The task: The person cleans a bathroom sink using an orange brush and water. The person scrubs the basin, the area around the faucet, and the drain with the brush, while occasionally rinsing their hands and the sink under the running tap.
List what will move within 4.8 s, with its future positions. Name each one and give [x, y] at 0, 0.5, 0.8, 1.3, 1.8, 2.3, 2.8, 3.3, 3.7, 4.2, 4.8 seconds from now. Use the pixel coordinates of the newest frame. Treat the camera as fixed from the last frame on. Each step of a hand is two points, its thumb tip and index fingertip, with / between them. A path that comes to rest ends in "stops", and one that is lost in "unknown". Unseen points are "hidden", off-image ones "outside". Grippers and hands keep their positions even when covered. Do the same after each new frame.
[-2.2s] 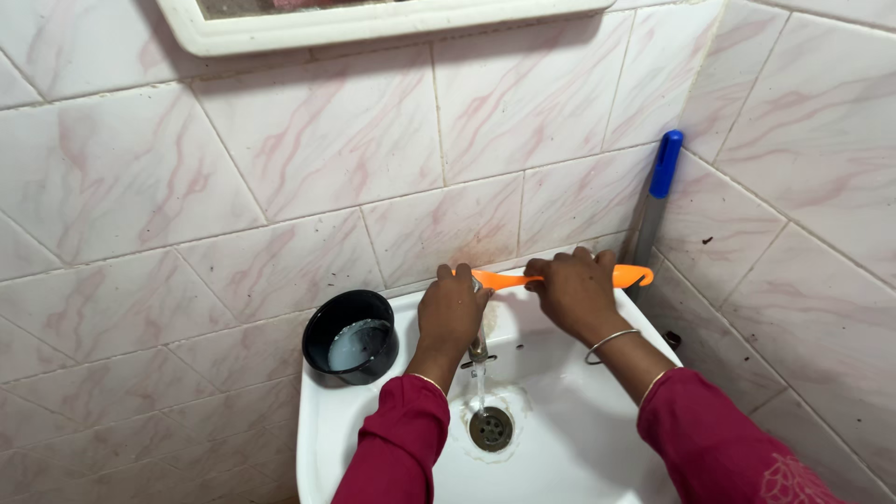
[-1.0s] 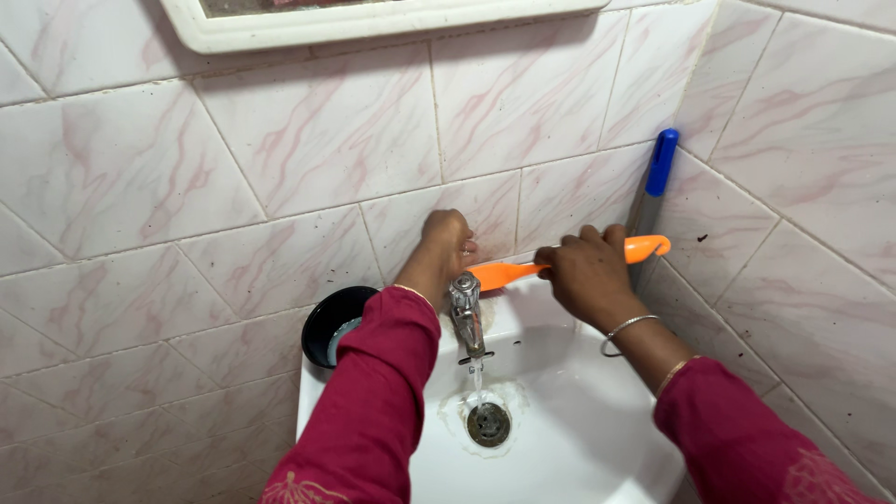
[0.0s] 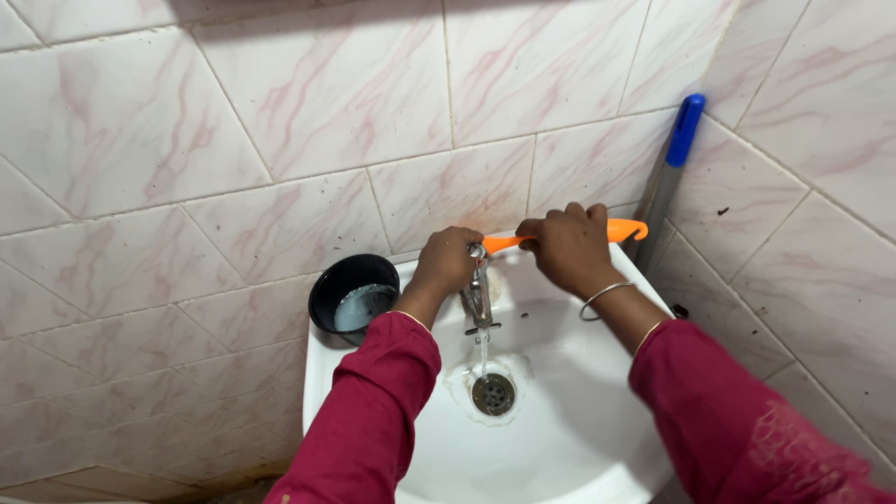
orange scrub brush with red bristles: [554, 237] [551, 237] [573, 243] [579, 246] [553, 226] [560, 244] [580, 276] stops
left hand: [477, 259]/[480, 237] [481, 257]/[470, 235] [460, 320]/[465, 322] [525, 294]/[530, 293] [472, 204]/[472, 210] [468, 230]/[467, 236] [451, 243]/[456, 246] [457, 334]/[480, 319] [446, 338]/[473, 320] [509, 314]/[534, 306] [446, 199]/[461, 200]
right hand: [529, 243]/[524, 239] [536, 240]/[532, 237] [556, 250]/[553, 246] [564, 253]/[561, 247] [534, 231]/[531, 229] [551, 251]/[550, 244] [574, 296]/[570, 265] [502, 329]/[483, 331] [499, 326]/[482, 327] [552, 314]/[540, 311] [499, 187]/[480, 192]

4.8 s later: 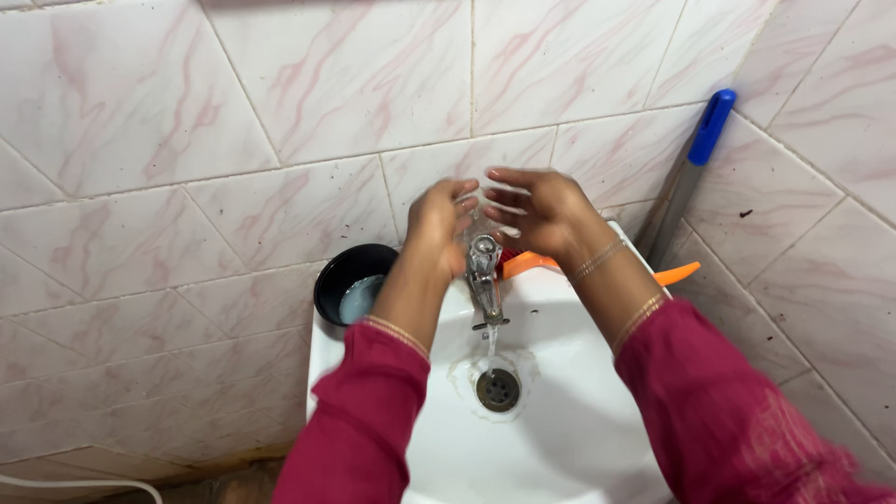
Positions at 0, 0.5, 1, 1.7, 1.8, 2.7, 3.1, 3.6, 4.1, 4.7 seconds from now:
orange scrub brush with red bristles: [594, 274] [594, 274] [594, 274] [594, 274] [594, 274] [584, 231] [617, 267] [661, 297] [711, 321] [704, 306]
left hand: [458, 188]/[473, 190] [472, 330]/[488, 323] [475, 332]/[495, 320] [490, 203]/[506, 209] [489, 209]/[502, 218] [434, 425]/[422, 416] [446, 438]/[429, 424] [450, 444]/[430, 427] [525, 260]/[484, 257] [497, 265]/[497, 272]
right hand: [514, 178]/[494, 182] [510, 323]/[490, 326] [514, 325]/[500, 327] [509, 198]/[497, 208] [512, 208]/[504, 217] [574, 237]/[563, 235] [598, 265]/[590, 261] [640, 294]/[632, 285] [673, 306]/[668, 302] [681, 288]/[672, 284]

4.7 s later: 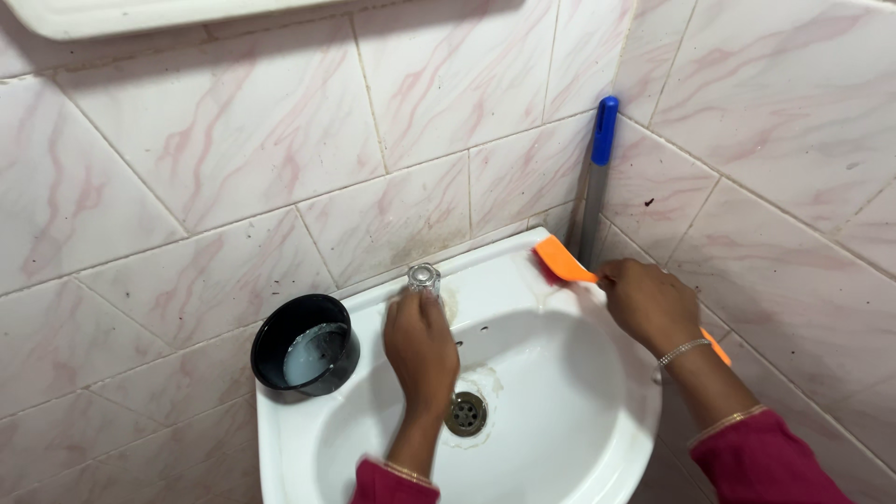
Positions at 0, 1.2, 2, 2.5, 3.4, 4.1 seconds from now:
orange scrub brush with red bristles: [627, 294] [651, 309] [618, 268] [627, 296] [714, 333] [664, 294]
left hand: [430, 294]/[432, 300] [513, 294]/[528, 294] [460, 252]/[438, 260] [429, 332]/[447, 344] [434, 350]/[453, 351] [514, 232]/[523, 234]
right hand: [604, 281]/[597, 278] [619, 302]/[613, 294] [593, 261]/[582, 257] [592, 289]/[587, 285] [674, 321]/[664, 320] [632, 286]/[623, 276]

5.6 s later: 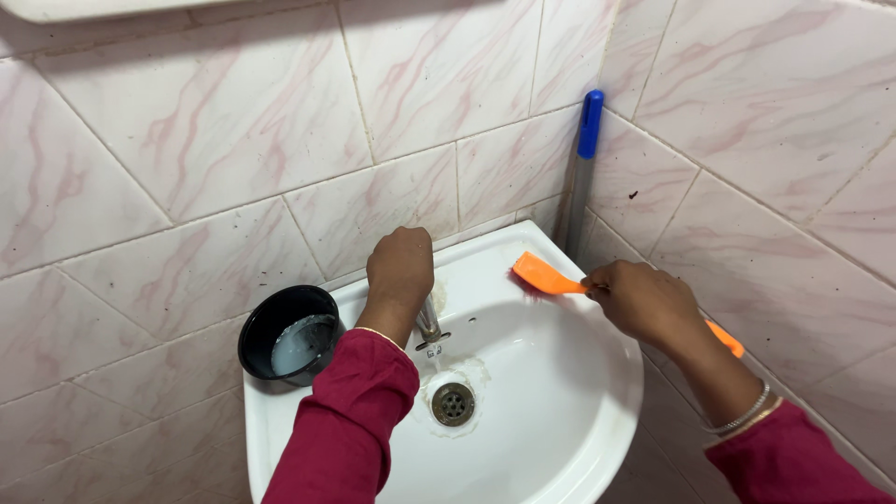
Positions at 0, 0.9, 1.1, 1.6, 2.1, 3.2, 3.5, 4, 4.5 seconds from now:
orange scrub brush with red bristles: [622, 298] [615, 250] [617, 247] [604, 267] [619, 295] [607, 271] [602, 257] [531, 281] [560, 253]
right hand: [593, 292]/[588, 286] [587, 248]/[579, 245] [587, 246]/[580, 241] [579, 268]/[576, 262] [586, 290]/[577, 286] [587, 268]/[577, 263] [589, 254]/[581, 246] [515, 277]/[501, 272] [550, 255]/[525, 246]

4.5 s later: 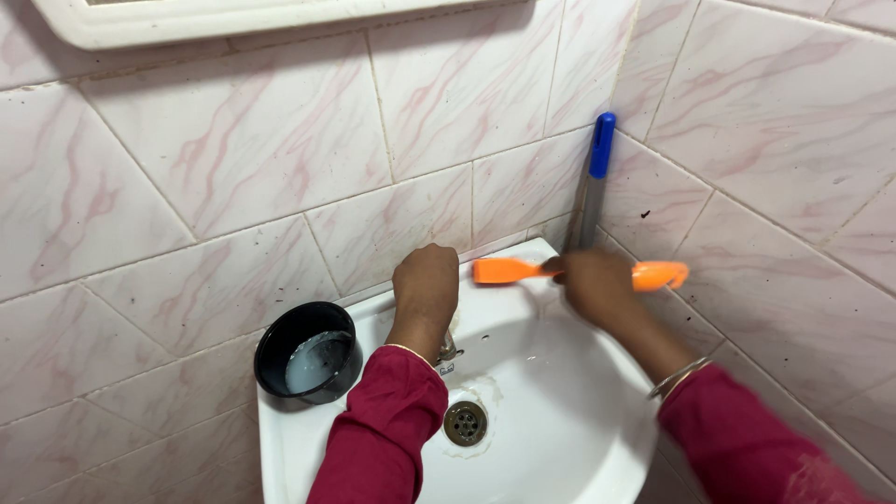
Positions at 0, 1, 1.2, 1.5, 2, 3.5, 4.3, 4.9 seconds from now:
orange scrub brush with red bristles: [577, 272] [560, 335] [544, 302] [565, 329] [560, 317] [546, 323] [541, 324] [559, 338]
right hand: [566, 274]/[541, 265] [533, 325]/[518, 324] [525, 295]/[519, 302] [536, 317]/[524, 319] [534, 309]/[529, 316] [524, 314]/[513, 316] [522, 316]/[505, 313] [532, 330]/[520, 327]

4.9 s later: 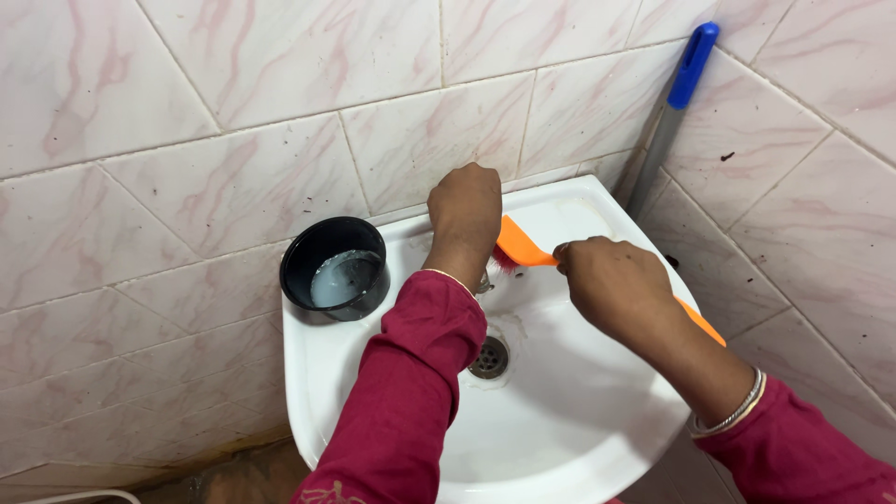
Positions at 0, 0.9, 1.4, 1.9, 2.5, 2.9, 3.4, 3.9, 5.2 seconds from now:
orange scrub brush with red bristles: [605, 277] [614, 265] [643, 279] [714, 292] [673, 263] [673, 272] [669, 280] [655, 262] [626, 229]
left hand: [475, 205]/[481, 201] [490, 249]/[473, 247] [468, 298]/[480, 300] [606, 180]/[604, 201] [471, 219]/[471, 202] [468, 222]/[474, 216] stops
right hand: [576, 265]/[561, 261] [592, 258]/[580, 258] [619, 276]/[608, 268] [679, 282]/[664, 274] [662, 254]/[639, 249] [659, 264]/[635, 257] [647, 270]/[628, 266] [633, 263]/[616, 248] [608, 232]/[593, 217]

